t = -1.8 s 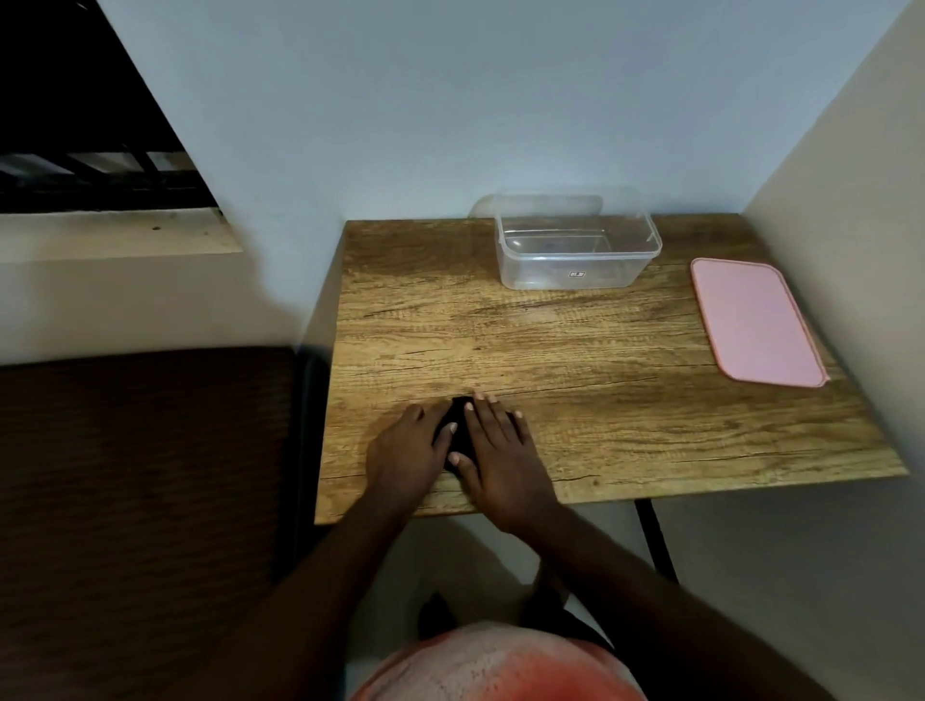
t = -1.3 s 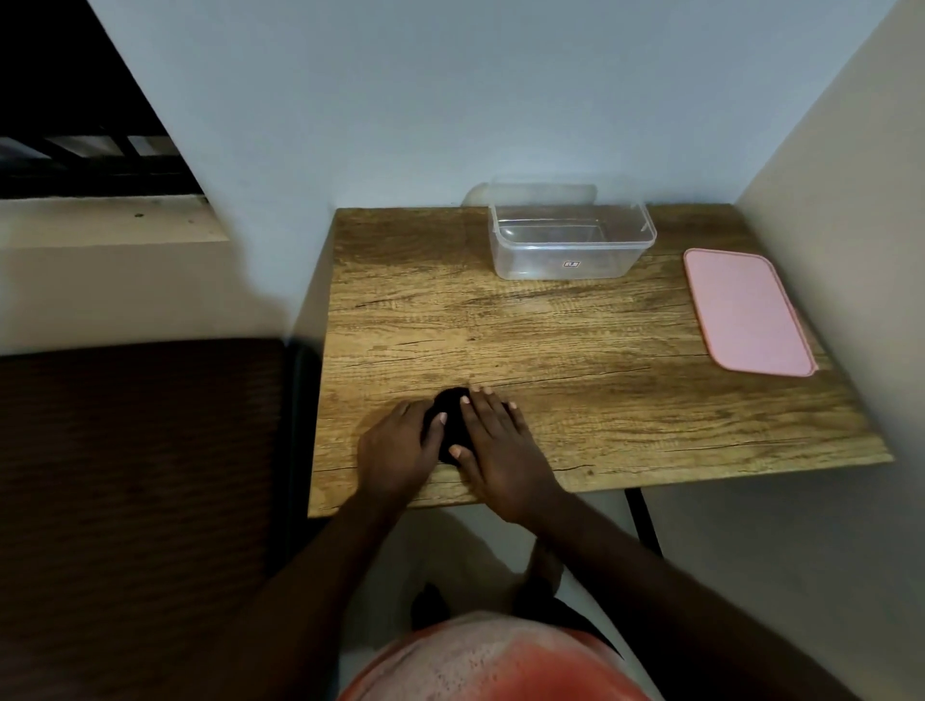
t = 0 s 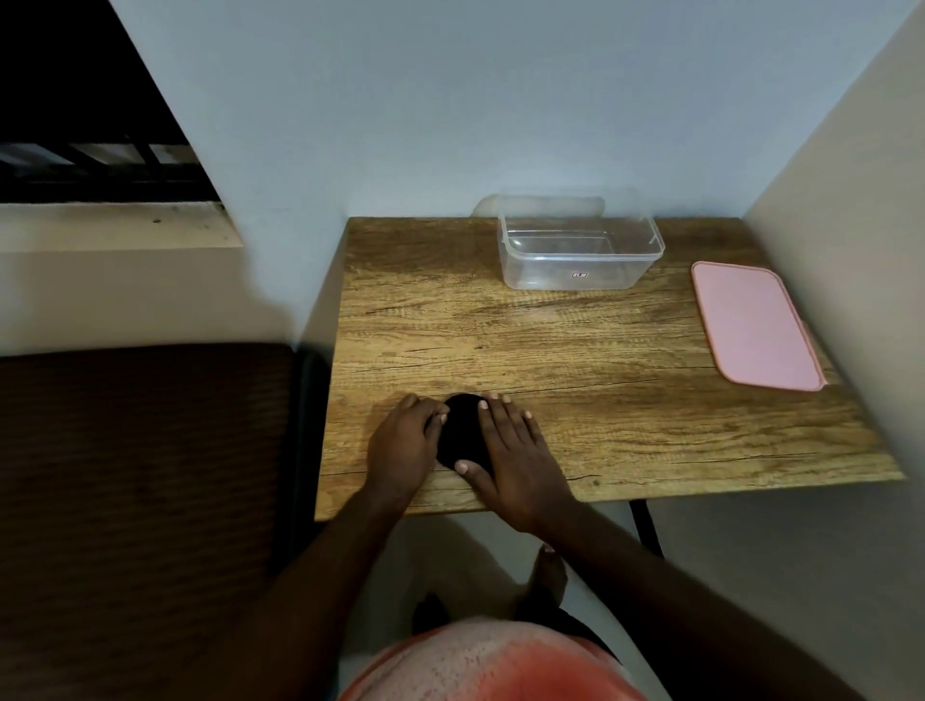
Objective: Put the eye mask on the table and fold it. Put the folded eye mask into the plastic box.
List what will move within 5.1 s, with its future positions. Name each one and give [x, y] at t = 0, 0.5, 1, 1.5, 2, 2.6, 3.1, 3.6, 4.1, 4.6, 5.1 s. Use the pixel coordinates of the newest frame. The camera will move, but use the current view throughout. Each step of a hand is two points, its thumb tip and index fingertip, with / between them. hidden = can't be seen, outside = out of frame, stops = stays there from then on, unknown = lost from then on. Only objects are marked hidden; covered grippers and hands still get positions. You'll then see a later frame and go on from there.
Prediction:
clear plastic box: [578, 244] [578, 244] [578, 244] [578, 244] [578, 244] [578, 244] [578, 244] [575, 235] [558, 274] [554, 308] [556, 310]
left hand: [440, 413]/[445, 407] [455, 413]/[450, 392] [451, 412]/[446, 397] [449, 417]/[447, 400] [446, 416]/[445, 399] [454, 335]/[460, 335] [541, 272]/[545, 232] [516, 268]/[526, 259] [514, 314]/[503, 319] [505, 347]/[495, 351] [516, 358]/[509, 325]
right hand: [461, 458]/[485, 400] [463, 440]/[475, 392] [463, 445]/[476, 394] [475, 453]/[486, 400] [485, 453]/[488, 411] [562, 363]/[565, 341] [600, 285]/[608, 243] [582, 259]/[590, 265] [563, 311]/[571, 313] [559, 346]/[569, 349] [561, 360]/[566, 337]

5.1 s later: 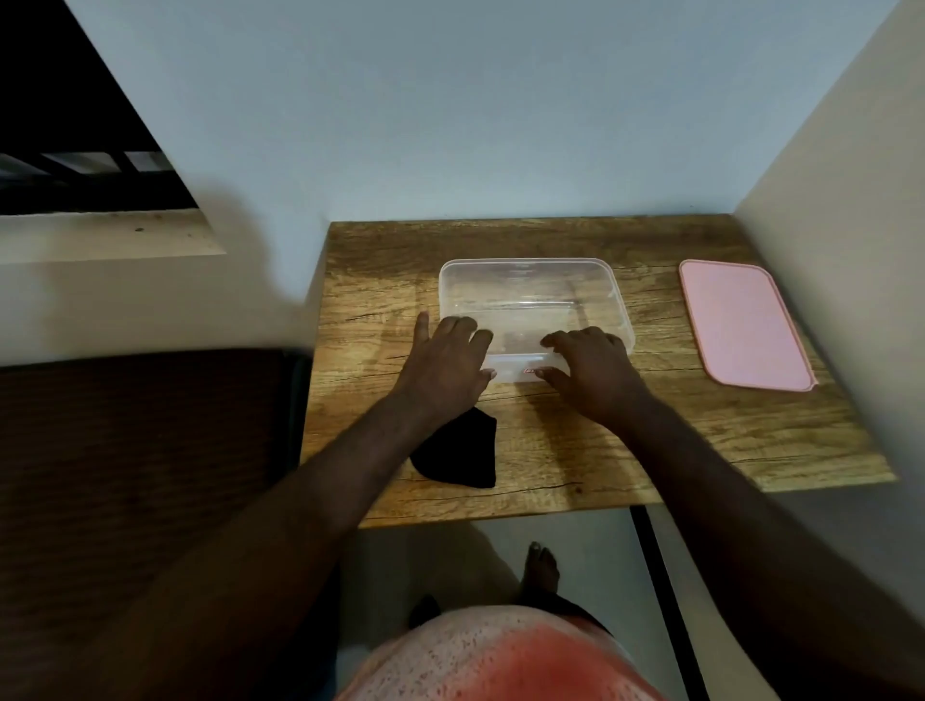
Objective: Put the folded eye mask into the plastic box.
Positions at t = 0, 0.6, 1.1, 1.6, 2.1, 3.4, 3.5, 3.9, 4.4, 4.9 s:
black eye mask: [458, 449] [445, 443] [445, 443] [462, 442] [506, 358] [466, 339] [463, 339] [456, 343] stops
left hand: [493, 366]/[486, 333] [437, 425]/[417, 398] [438, 438]/[421, 438] [455, 432]/[455, 416] [478, 329]/[488, 320] [427, 308]/[423, 293] stops
right hand: [540, 367]/[546, 343] [452, 464]/[446, 419] [453, 466]/[451, 423] [460, 431]/[469, 358] [517, 322]/[510, 288] [470, 352]/[466, 310] [464, 361]/[463, 317] [455, 368]/[452, 315] [451, 373]/[445, 327] [448, 370]/[440, 328]

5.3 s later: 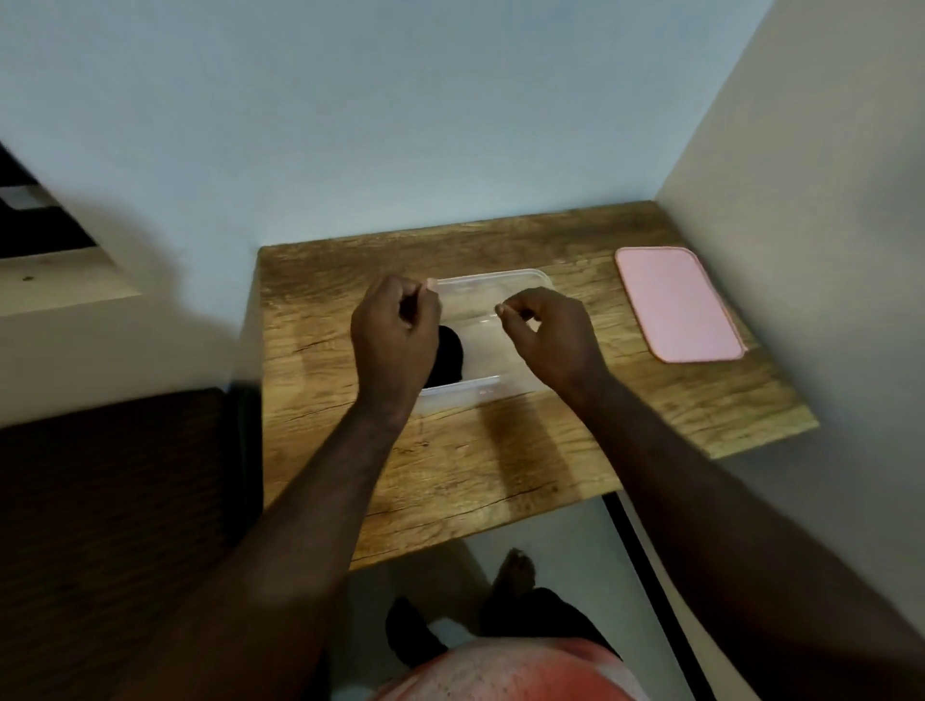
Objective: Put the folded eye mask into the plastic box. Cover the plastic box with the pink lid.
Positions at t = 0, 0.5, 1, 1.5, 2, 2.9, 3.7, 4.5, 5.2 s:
clear plastic box: [477, 340] [477, 340] [477, 340] [477, 340] [477, 340] [477, 340] [477, 340] [477, 340] [499, 397]
pink lid: [678, 304] [678, 304] [678, 304] [686, 312] [702, 302] [580, 277] [463, 318] [475, 328] [489, 335]
left hand: [425, 284]/[423, 305] [691, 328]/[689, 329] [690, 377]/[674, 342] [683, 401]/[676, 355] [717, 359]/[714, 314] [515, 241]/[499, 231] [368, 305]/[354, 293] [386, 314]/[382, 312] [401, 344]/[403, 359]
right hand: [502, 308]/[502, 316] [684, 328]/[679, 339] [724, 356]/[738, 344] [738, 351]/[745, 347] [746, 319]/[736, 326] [685, 268]/[681, 275] [555, 290]/[553, 291] [570, 305]/[572, 292] [522, 335]/[520, 365]

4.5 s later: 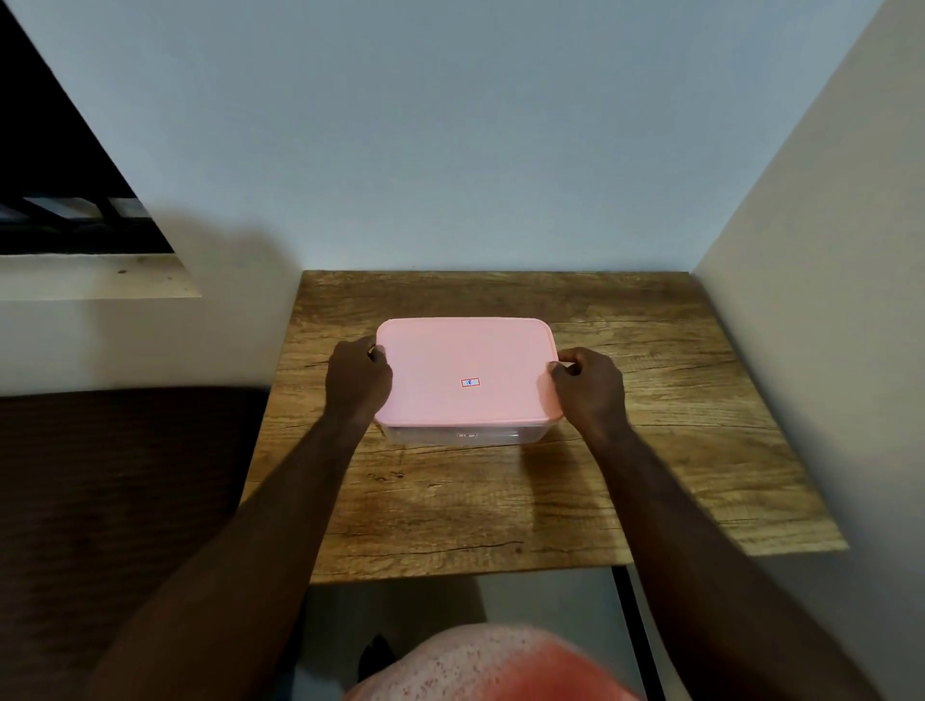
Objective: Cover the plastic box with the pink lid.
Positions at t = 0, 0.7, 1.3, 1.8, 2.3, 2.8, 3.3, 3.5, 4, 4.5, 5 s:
clear plastic box: [468, 429] [463, 440] [441, 398] [408, 409] [433, 380] [431, 372] [431, 392] [450, 394] [454, 381] [433, 385] [459, 386]
pink lid: [468, 370] [471, 379] [447, 373] [425, 373] [441, 355] [440, 352] [446, 354] [461, 355] [461, 362] [444, 360] [468, 354]
left hand: [376, 344]/[377, 342] [384, 374]/[385, 389] [403, 422]/[389, 427] [353, 369]/[336, 375] [420, 415]/[408, 431] [426, 410]/[422, 435] [360, 344]/[347, 354] [384, 374]/[376, 382] [414, 412]/[412, 434] [382, 380]/[374, 400] [416, 403]/[411, 426]
right hand: [556, 361]/[564, 348] [488, 382]/[482, 411] [413, 438]/[391, 464] [415, 440]/[413, 476] [467, 407]/[456, 442] [437, 417]/[416, 447] [514, 398]/[515, 421] [524, 390]/[531, 409] [421, 411]/[404, 448] [435, 419]/[440, 450] [478, 422]/[460, 457]

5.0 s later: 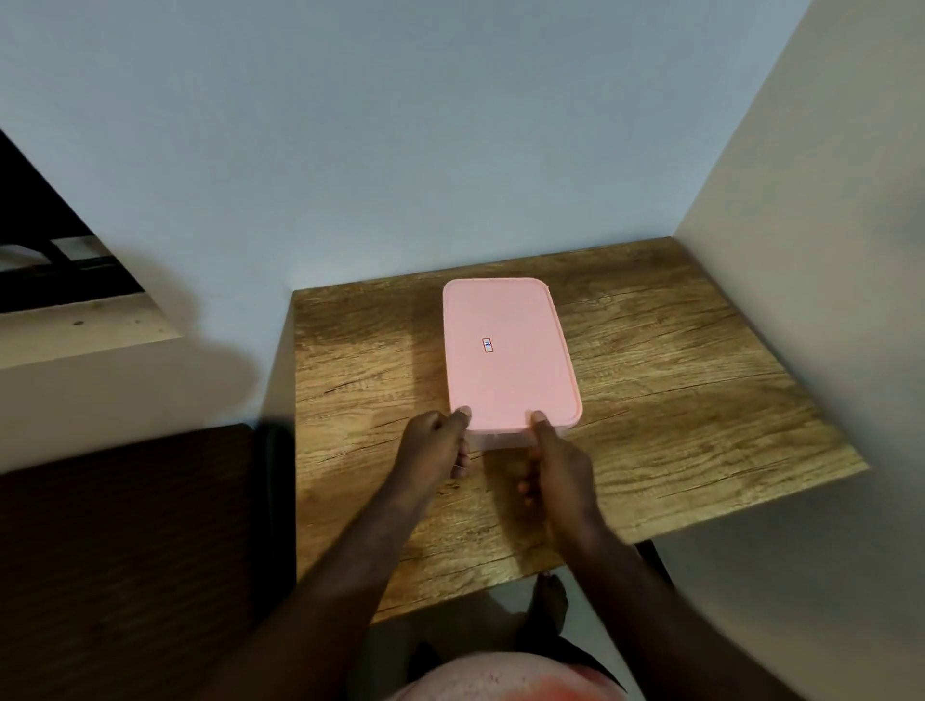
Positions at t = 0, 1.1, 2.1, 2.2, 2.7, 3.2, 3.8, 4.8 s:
clear plastic box: [507, 386] [474, 399] [456, 399] [456, 398] [448, 398] [399, 341] [394, 318] [393, 312]
pink lid: [509, 353] [471, 371] [448, 351] [447, 348] [441, 353] [392, 296] [386, 273] [386, 269]
left hand: [467, 411]/[466, 435] [366, 355]/[356, 348] [457, 393]/[415, 327] [449, 391]/[415, 324] [420, 416]/[407, 349] [352, 362]/[354, 297] [342, 337]/[349, 275] [362, 330]/[344, 265]
right hand: [535, 419]/[518, 456] [505, 419]/[508, 449] [470, 342]/[508, 305] [462, 350]/[504, 308] [479, 406]/[486, 326] [433, 338]/[433, 274] [424, 317]/[425, 253] [416, 312]/[422, 246]

